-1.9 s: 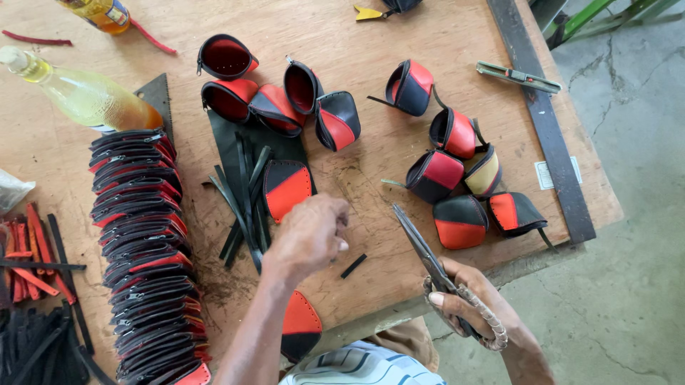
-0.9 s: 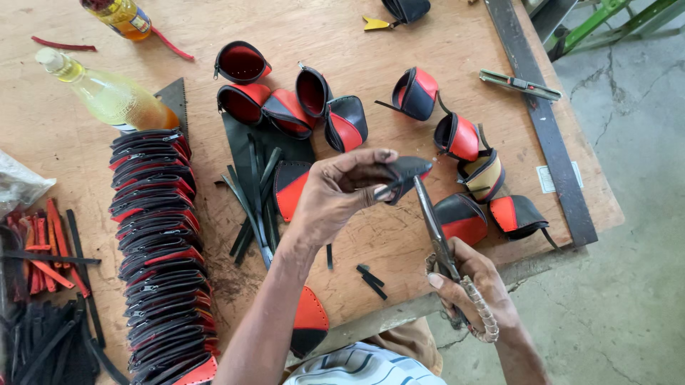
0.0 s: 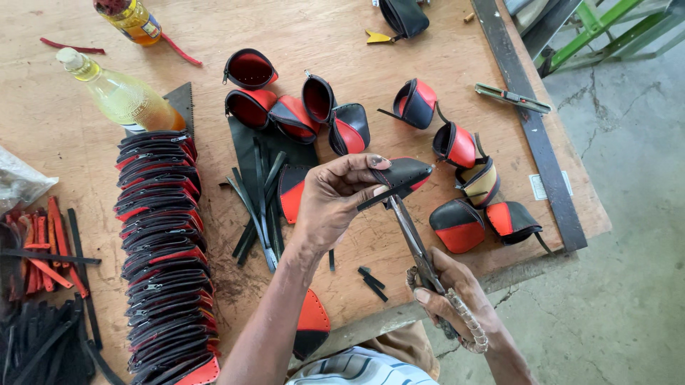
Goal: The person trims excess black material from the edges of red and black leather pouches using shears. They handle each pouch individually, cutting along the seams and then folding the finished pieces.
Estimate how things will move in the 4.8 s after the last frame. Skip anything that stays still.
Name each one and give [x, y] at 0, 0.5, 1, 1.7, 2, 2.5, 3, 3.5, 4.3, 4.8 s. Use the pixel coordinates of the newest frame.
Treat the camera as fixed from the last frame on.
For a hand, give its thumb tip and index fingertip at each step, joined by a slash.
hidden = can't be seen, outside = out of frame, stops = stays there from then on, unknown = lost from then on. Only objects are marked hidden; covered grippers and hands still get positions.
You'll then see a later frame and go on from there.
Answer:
metal shears with wrapped handles: [426, 267] [425, 265] [426, 266] [436, 280] [436, 276] [440, 262] [439, 257] [438, 259] [426, 273] [416, 282]
crimson and black leather pouch: [402, 176] [403, 177] [403, 177] [402, 172] [374, 145] [351, 119] stops
red and navy leather pouch: [415, 104] [415, 104] [415, 104] [415, 104] [415, 104] [415, 104] [417, 98] [408, 144] [393, 192] [394, 187]
left hand: [382, 189]/[384, 165] [383, 192]/[384, 167] [386, 194]/[386, 170] [384, 208]/[386, 163] [371, 194]/[387, 161] [377, 237]/[394, 217] [412, 144]/[422, 112] [395, 142]/[407, 129] [369, 204]/[372, 186] [374, 202]/[376, 181]
right hand: [415, 294]/[418, 282] [412, 292]/[423, 283] [414, 290]/[418, 281] [424, 304]/[434, 296] [424, 295]/[428, 292] [430, 281]/[431, 278] [427, 278]/[424, 274] [424, 280]/[426, 276] [409, 296]/[416, 287] [405, 311]/[411, 296]

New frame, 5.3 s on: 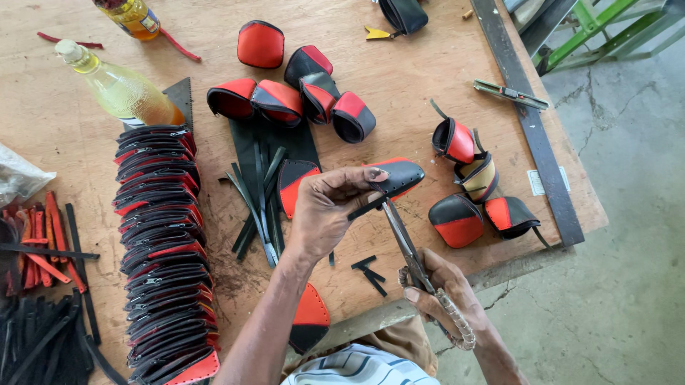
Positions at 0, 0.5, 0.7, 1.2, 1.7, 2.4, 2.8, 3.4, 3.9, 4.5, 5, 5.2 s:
metal shears with wrapped handles: [417, 271] [419, 269] [420, 270] [427, 276] [439, 270] [482, 257] [481, 257] [438, 265] [424, 267] [422, 271] [416, 275] [417, 276]
red and navy leather pouch: [395, 178] [394, 178] [393, 177] [394, 175] [372, 122] [376, 111] stops
red and black leather pouch: [456, 220] [456, 220] [456, 220] [456, 220] [456, 220] [456, 220] [451, 208] [402, 171] [392, 193] [392, 183] stops
left hand: [378, 197]/[381, 177] [375, 199]/[380, 179] [375, 198]/[381, 180] [381, 208]/[384, 171] [365, 175]/[379, 139] [456, 237]/[449, 211] [444, 214]/[445, 196] [375, 178]/[387, 153] [374, 217]/[378, 187] [373, 198]/[373, 170] stops
right hand: [404, 293]/[410, 282] [404, 290]/[415, 283] [404, 286]/[418, 286] [415, 297]/[435, 290] [428, 292]/[438, 288] [461, 274]/[463, 264] [457, 275]/[460, 263] [420, 284]/[436, 278] [409, 288]/[423, 279] [412, 297]/[409, 268] [407, 304]/[409, 286] [407, 304]/[410, 287]

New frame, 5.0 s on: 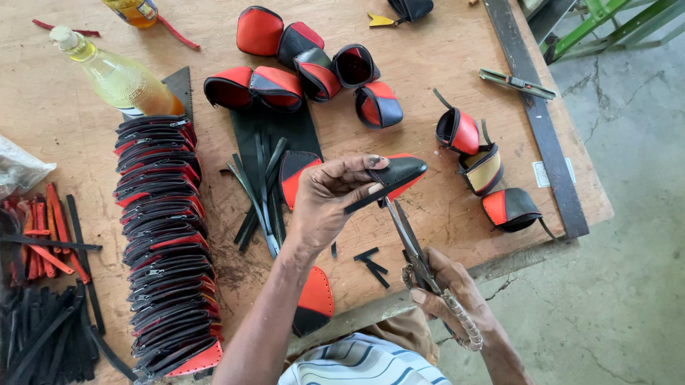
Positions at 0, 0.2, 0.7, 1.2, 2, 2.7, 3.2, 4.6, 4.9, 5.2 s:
metal shears with wrapped handles: [420, 267] [420, 269] [422, 265] [423, 268] [434, 273] [453, 252] [457, 246] [411, 284] stops
red and black leather pouch: [397, 175] [396, 176] [399, 180] [401, 180] [395, 166] [373, 128] stops
red and black leather pouch: [457, 130] [457, 130] [457, 130] [457, 130] [457, 130] [457, 130] [447, 127] [396, 195] stops
left hand: [376, 187]/[380, 162] [376, 188]/[380, 164] [379, 196]/[384, 170] [379, 199]/[385, 174] [381, 202]/[383, 160] [395, 206]/[411, 181] [448, 125]/[413, 87] [377, 209]/[373, 192] stops
right hand: [410, 297]/[412, 279] [410, 297]/[413, 280] [412, 293]/[420, 281] [415, 294]/[423, 284] [419, 293]/[437, 286] [440, 270]/[442, 270] [444, 265]/[445, 266] [400, 310]/[407, 295] stops

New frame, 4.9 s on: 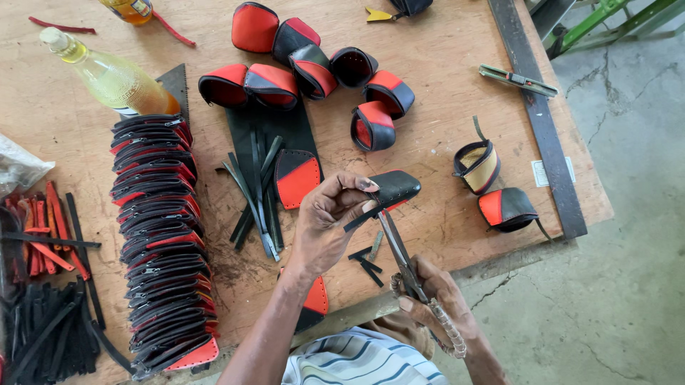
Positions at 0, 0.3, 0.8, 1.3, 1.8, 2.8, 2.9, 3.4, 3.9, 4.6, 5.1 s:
metal shears with wrapped handles: [410, 278] [411, 276] [414, 279] [416, 277] [444, 264] [471, 257] [467, 256] [428, 275] [412, 282] [410, 276] [412, 272]
red and black leather pouch: [393, 191] [391, 191] [393, 189] [392, 183] [344, 128] [339, 136] stops
tan and black leather pouch: [477, 167] [477, 167] [477, 167] [477, 167] [477, 167] [475, 159] [462, 163] [387, 188] stops
left hand: [372, 207]/[368, 190] [373, 208]/[370, 192] [374, 210]/[373, 193] [385, 217]/[380, 177] [358, 174]/[373, 122] [466, 167]/[439, 115] [448, 173]/[442, 126] [365, 196]/[368, 180] [370, 203]/[368, 186] stops
right hand: [395, 304]/[405, 283] [399, 302]/[407, 287] [398, 294]/[415, 290] [403, 297]/[423, 287] [435, 277]/[433, 276] [455, 275]/[456, 271] [452, 275]/[452, 271] [419, 299]/[416, 285] [405, 308]/[396, 278] [403, 303]/[399, 283] [405, 297]/[402, 276]

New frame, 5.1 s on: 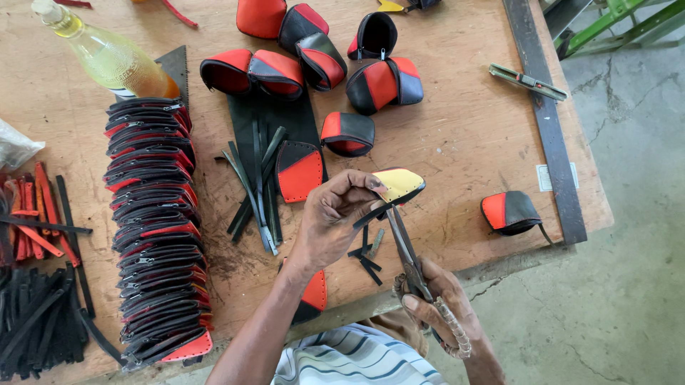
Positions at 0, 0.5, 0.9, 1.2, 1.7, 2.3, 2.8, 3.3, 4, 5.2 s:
metal shears with wrapped handles: [413, 275] [413, 273] [413, 273] [415, 276] [422, 285] [428, 286] [421, 282] [428, 281] [441, 274] [429, 267]
tan and black leather pouch: [397, 187] [396, 187] [398, 185] [400, 187] [404, 184] [411, 192] [412, 191] [374, 138] [365, 120] [365, 120]
red and black leather pouch: [510, 213] [510, 213] [510, 213] [510, 213] [510, 213] [510, 213] [510, 213] [510, 213] [510, 213] [401, 205]
left hand: [377, 206]/[378, 188] [377, 206]/[377, 191] [378, 207]/[378, 190] [377, 208]/[380, 194] [391, 222]/[389, 183] [389, 208]/[389, 192] [390, 208]/[391, 192] [370, 169]/[382, 153] [378, 229]/[404, 209] [384, 212]/[392, 183]
right hand: [406, 300]/[403, 279] [402, 297]/[405, 282] [402, 298]/[406, 283] [398, 296]/[417, 287] [411, 310]/[424, 297] [427, 316]/[409, 280] [419, 308]/[403, 274] [428, 306]/[414, 292] [434, 297]/[424, 280] [422, 278]/[416, 285]

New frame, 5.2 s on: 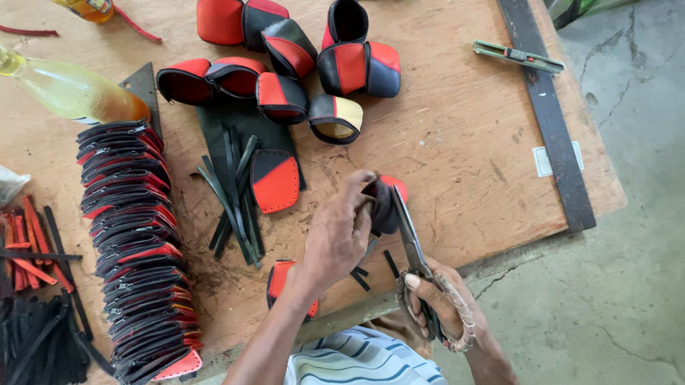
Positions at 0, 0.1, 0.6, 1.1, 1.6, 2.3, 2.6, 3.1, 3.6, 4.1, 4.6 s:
metal shears with wrapped handles: [418, 265] [419, 265] [417, 270] [403, 276] [404, 271] [406, 268] [414, 268] [422, 280] [439, 267] [447, 262] [449, 264]
red and black leather pouch: [385, 203] [383, 205] [373, 194] [367, 184] [368, 186] [373, 187] [372, 184] [373, 184] [375, 133] stops
left hand: [365, 213]/[371, 182] [366, 220]/[392, 192] [359, 212]/[359, 189] [353, 197]/[354, 178] [354, 201]/[357, 180] [358, 205]/[361, 183] [359, 212]/[365, 182] [356, 210]/[361, 176] [356, 177]/[374, 150] [364, 247]/[358, 213] [401, 267]/[373, 214]
right hand: [410, 278]/[408, 284] [412, 278]/[409, 281] [410, 297]/[400, 272] [396, 305]/[389, 274] [394, 298]/[394, 271] [394, 294]/[401, 280] [398, 285]/[414, 281] [414, 304]/[407, 271] [425, 290]/[430, 281] [434, 284]/[436, 274] [432, 291]/[437, 278]

